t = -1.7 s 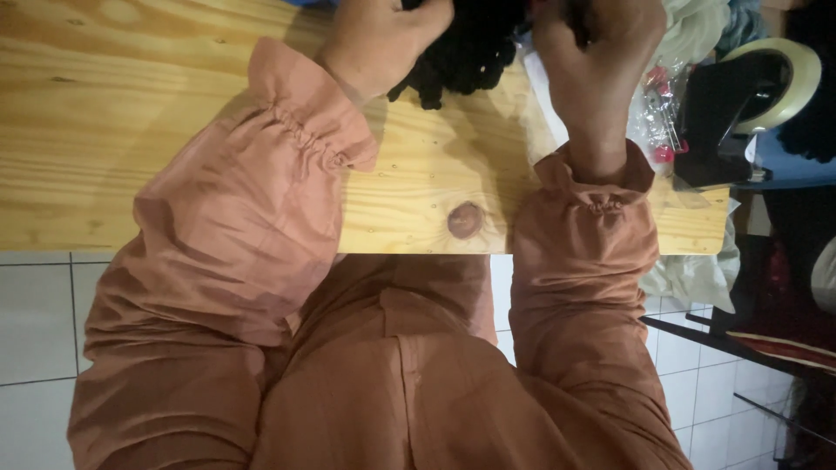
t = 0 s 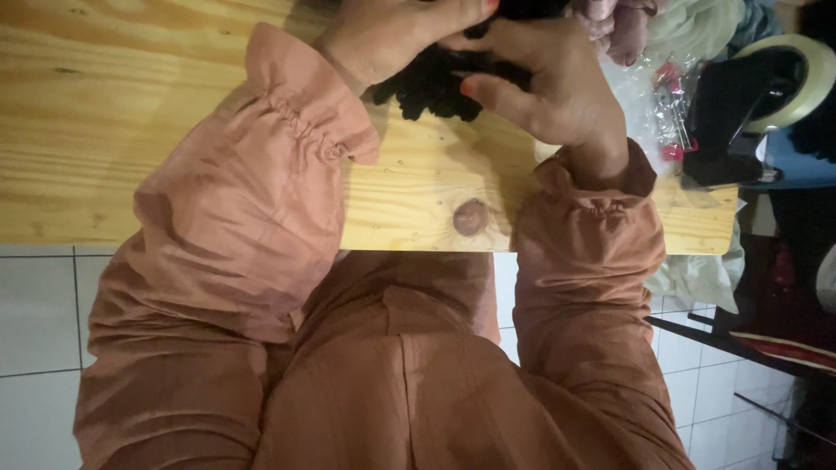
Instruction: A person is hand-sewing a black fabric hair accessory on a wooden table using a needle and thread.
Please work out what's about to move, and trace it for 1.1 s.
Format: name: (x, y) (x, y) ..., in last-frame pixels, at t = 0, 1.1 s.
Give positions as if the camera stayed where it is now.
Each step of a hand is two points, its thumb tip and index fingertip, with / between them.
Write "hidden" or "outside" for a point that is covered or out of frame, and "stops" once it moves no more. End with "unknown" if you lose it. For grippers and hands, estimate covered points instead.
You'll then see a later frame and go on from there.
black ruffled fabric hair accessory: (438, 65) (460, 49)
sewing needle with thread: (462, 74) (514, 6)
left hand: (494, 3)/(479, 18) (464, 17)/outside
right hand: (463, 78)/(448, 45) (527, 13)/(501, 5)

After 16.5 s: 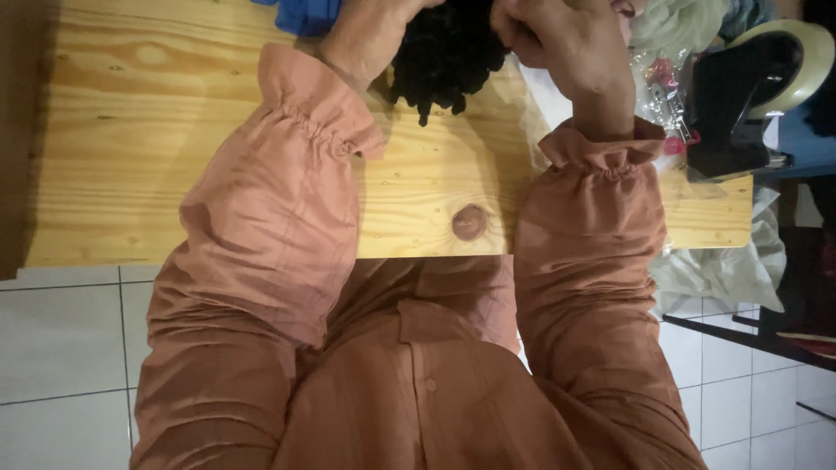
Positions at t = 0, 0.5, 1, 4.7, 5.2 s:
sewing needle with thread: hidden hidden outside (473, 26) (472, 30)
right hand: outside/(529, 47) outside/(527, 50) (498, 0)/(470, 3) (491, 34)/(463, 17) (526, 28)/(564, 50)

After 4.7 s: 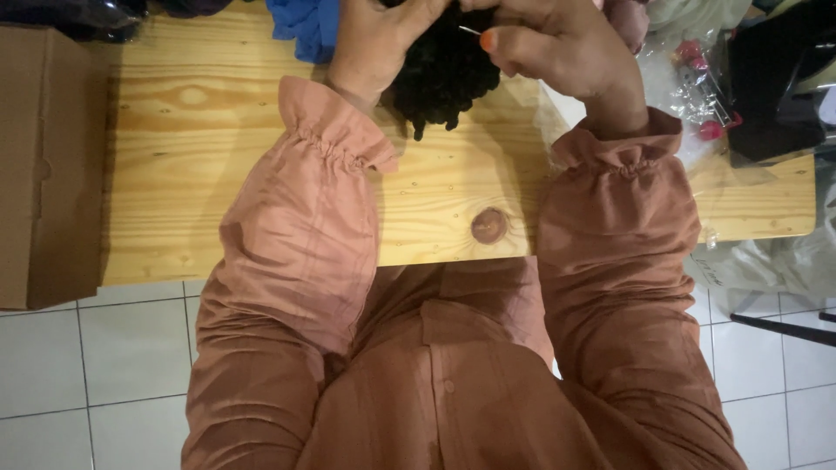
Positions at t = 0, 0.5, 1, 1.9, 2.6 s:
right hand: (488, 36)/(460, 23) (524, 26)/(563, 42) (476, 45)/(452, 12) outside/(473, 8) outside/(543, 45)

